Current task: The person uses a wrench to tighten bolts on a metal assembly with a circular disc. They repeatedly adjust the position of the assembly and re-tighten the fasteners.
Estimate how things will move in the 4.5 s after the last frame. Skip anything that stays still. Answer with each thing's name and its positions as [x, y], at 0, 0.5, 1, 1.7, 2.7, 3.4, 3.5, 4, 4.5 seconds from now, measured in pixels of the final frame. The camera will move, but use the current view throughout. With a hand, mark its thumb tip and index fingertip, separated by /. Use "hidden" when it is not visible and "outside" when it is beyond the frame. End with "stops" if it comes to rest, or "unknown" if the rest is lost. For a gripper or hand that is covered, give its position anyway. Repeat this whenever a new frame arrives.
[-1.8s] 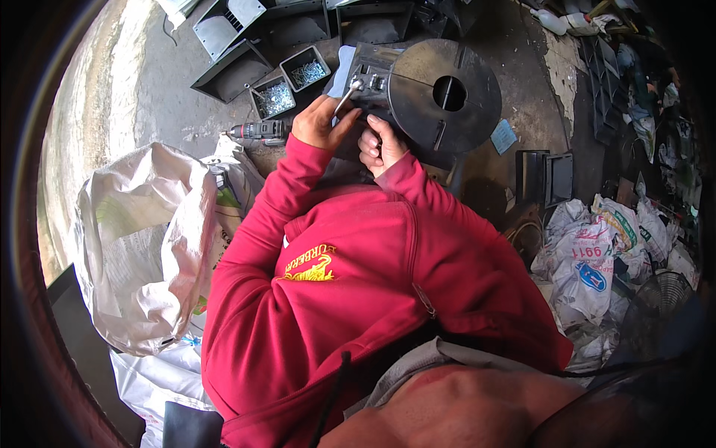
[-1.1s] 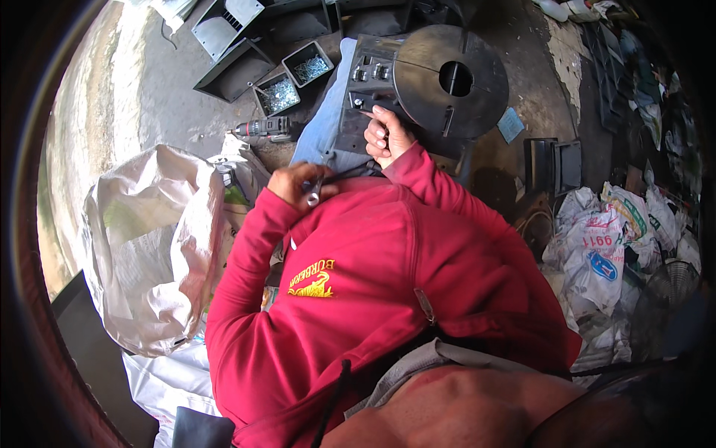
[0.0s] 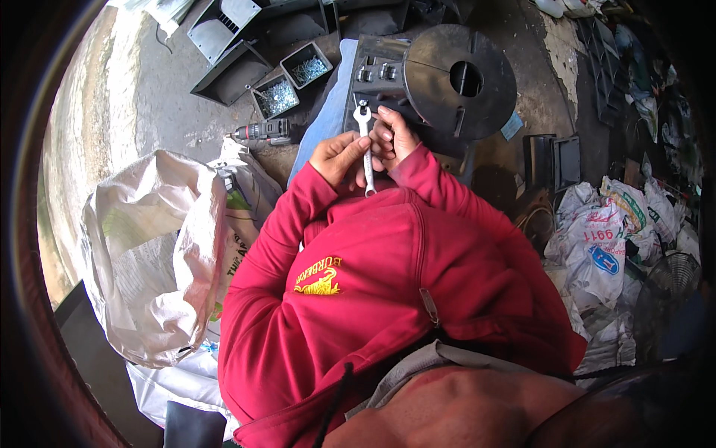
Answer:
silver combination wrench: [366, 152] [381, 143] [343, 144] [335, 140] [379, 138] [374, 142] [374, 142] [356, 152] [368, 142]
left hand: [364, 140]/[376, 151] [372, 124]/[387, 139] [351, 124]/[353, 139] [352, 127]/[347, 141] [370, 112]/[377, 128] [370, 115]/[376, 131] [371, 112]/[377, 130] [361, 125]/[363, 140] [366, 112]/[371, 129]
right hand: [385, 107]/[392, 138] [384, 109]/[375, 129] [382, 107]/[386, 129] [382, 105]/[386, 126] [381, 108]/[383, 127] [386, 106]/[392, 136] stops

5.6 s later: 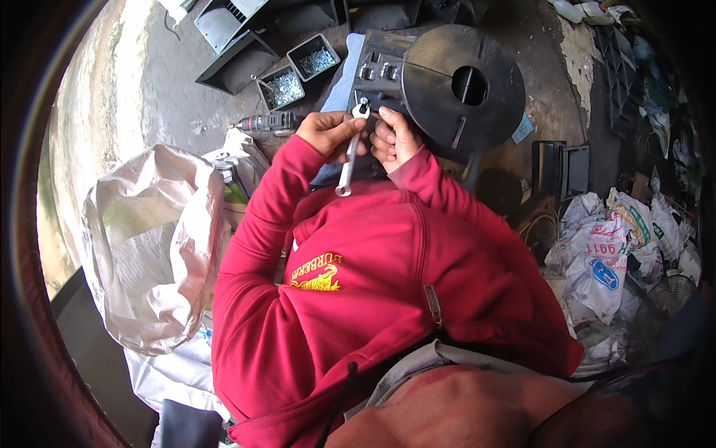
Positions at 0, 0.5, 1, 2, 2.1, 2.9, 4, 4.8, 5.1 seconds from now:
silver combination wrench: [352, 150] [335, 132] [378, 141] [335, 137] [336, 139] [348, 152] [373, 145] [330, 96] [313, 92]
left hand: [361, 121]/[362, 136] [358, 105]/[355, 118] [370, 112]/[376, 126] [356, 111]/[354, 125] [356, 115]/[354, 129] [357, 118]/[357, 132] [366, 114]/[371, 128] [363, 103]/[338, 100] [332, 100]/[321, 97]
right hand: [386, 109]/[385, 130] [386, 110]/[376, 122] [389, 106]/[385, 128] [388, 114]/[392, 135] [389, 113]/[392, 136] [386, 111]/[388, 132] [386, 111]/[401, 134] [384, 109]/[397, 125] [380, 109]/[389, 125]

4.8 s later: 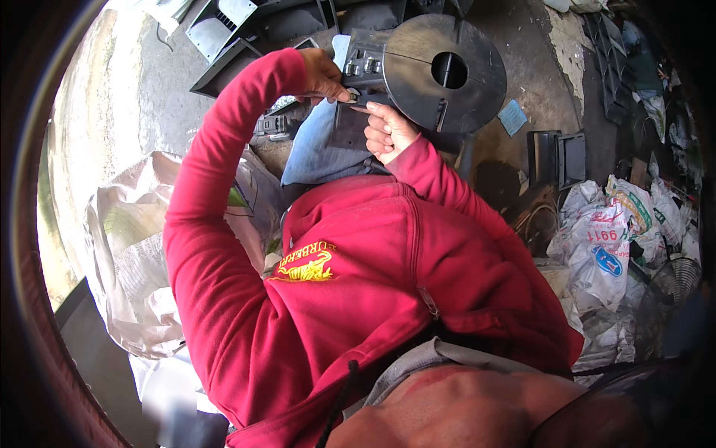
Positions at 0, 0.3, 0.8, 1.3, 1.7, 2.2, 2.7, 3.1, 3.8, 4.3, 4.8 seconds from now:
silver combination wrench: [319, 95] [302, 92] [280, 75] [255, 59] [424, 177] [401, 149] [272, 131] [247, 70] [405, 168] [425, 170] [422, 179]
handful of small silver bolts and nuts: hidden hidden hidden [492, 163] [473, 170] [445, 180] [438, 178] [442, 177] [434, 182] [438, 183] hidden
left hand: [351, 99]/[327, 99] [320, 98]/[311, 97] [337, 114]/[347, 59] [293, 86]/[289, 51] [439, 184]/[465, 181] [427, 171]/[430, 163] [296, 128]/[298, 131] [268, 75]/[261, 71] [414, 179]/[431, 165] [434, 180]/[443, 164] [425, 184]/[442, 174]
right hand: [372, 104]/[386, 119] [369, 105]/[378, 120] [397, 136]/[378, 139] [527, 147]/[490, 126] [499, 150]/[443, 137] [491, 149]/[434, 138] [441, 176]/[424, 137] [452, 153]/[421, 136] [464, 146]/[417, 140] [469, 148]/[425, 139] [463, 151]/[425, 143]

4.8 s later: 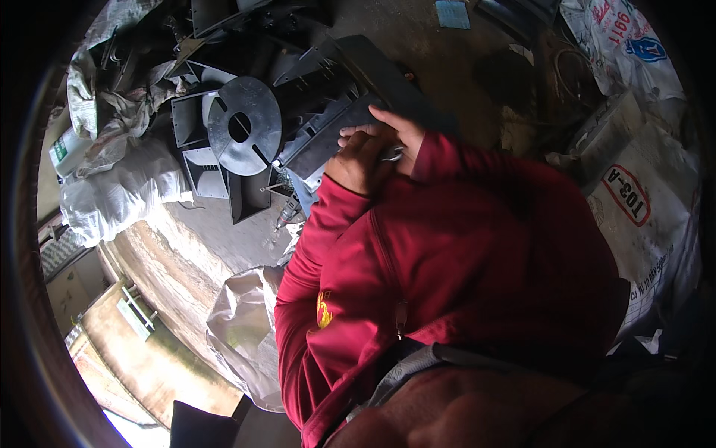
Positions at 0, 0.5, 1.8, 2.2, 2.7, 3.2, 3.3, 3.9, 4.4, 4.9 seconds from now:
silver combination wrench: [375, 159] [342, 154] [331, 160] [346, 133] [343, 127] [338, 132] [336, 134] [336, 140] [352, 113] [362, 108]
black metal assembly with circular disc: [300, 114] [299, 112] [304, 113] [307, 114] [310, 109] [311, 104] [309, 106] [308, 112] [315, 107] [314, 105]
left hand: [384, 158]/[385, 140] [357, 142]/[353, 134] [349, 149]/[346, 134] [355, 125]/[359, 103] [359, 114]/[361, 98] [357, 107]/[362, 87] [359, 110]/[355, 85] [339, 162]/[331, 124] [339, 129]/[351, 94] [354, 114]/[364, 90]
right hand: [374, 110]/[346, 136] [367, 133]/[366, 142] [374, 95]/[386, 107] [376, 100]/[388, 112] [369, 103]/[375, 115] [362, 116]/[361, 110] [362, 114]/[362, 109] [372, 98]/[377, 109] stops

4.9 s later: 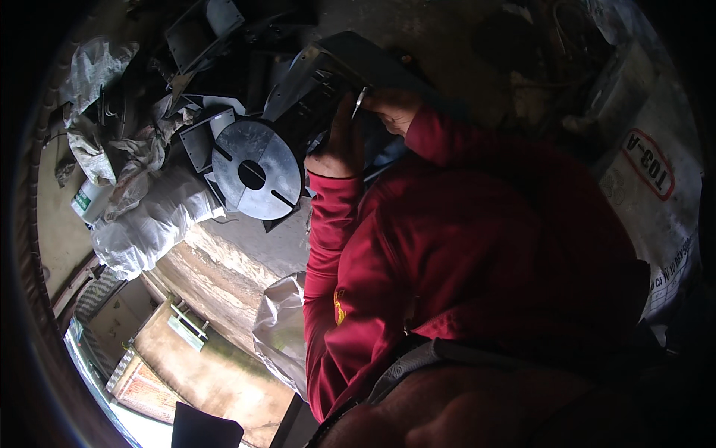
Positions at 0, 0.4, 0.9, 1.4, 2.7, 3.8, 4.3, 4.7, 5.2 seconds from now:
silver combination wrench: [352, 115] [348, 113] [341, 124] [344, 124] [351, 129] [352, 130] [361, 129] [361, 129] [368, 121]
left hand: [347, 122]/[349, 98] [348, 118]/[342, 102] [338, 148]/[333, 120] [340, 139]/[336, 110] [355, 115]/[346, 109] [359, 122]/[351, 108] [364, 119]/[355, 110] [362, 125]/[353, 112] [363, 119]/[357, 106]

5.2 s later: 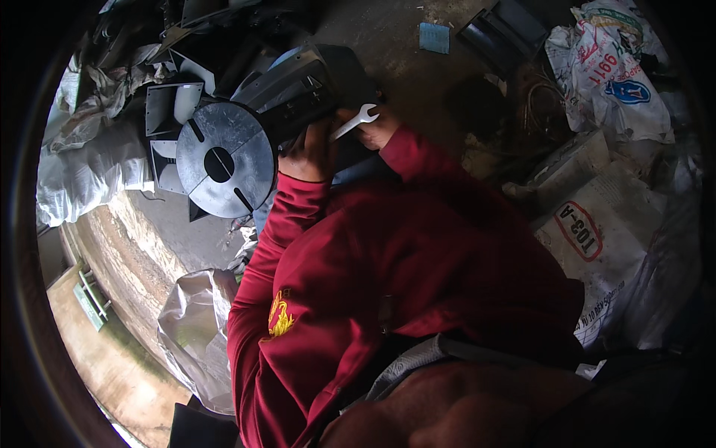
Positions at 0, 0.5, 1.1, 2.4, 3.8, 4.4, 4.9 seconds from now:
silver combination wrench: [333, 137] [333, 136] [333, 136] [336, 135] [326, 143] [287, 198] [204, 104]
left hand: [329, 134]/[329, 120] [331, 134]/[331, 121] [330, 139]/[329, 121] [339, 135]/[334, 115] [303, 162]/[316, 138] [283, 196]/[279, 187] [217, 114]/[222, 105]
right hand: [341, 117]/[343, 125] [337, 114]/[344, 121] [336, 109]/[342, 124] [343, 108]/[357, 122] [340, 114]/[368, 131] [340, 116]/[369, 133] [336, 119]/[358, 131]

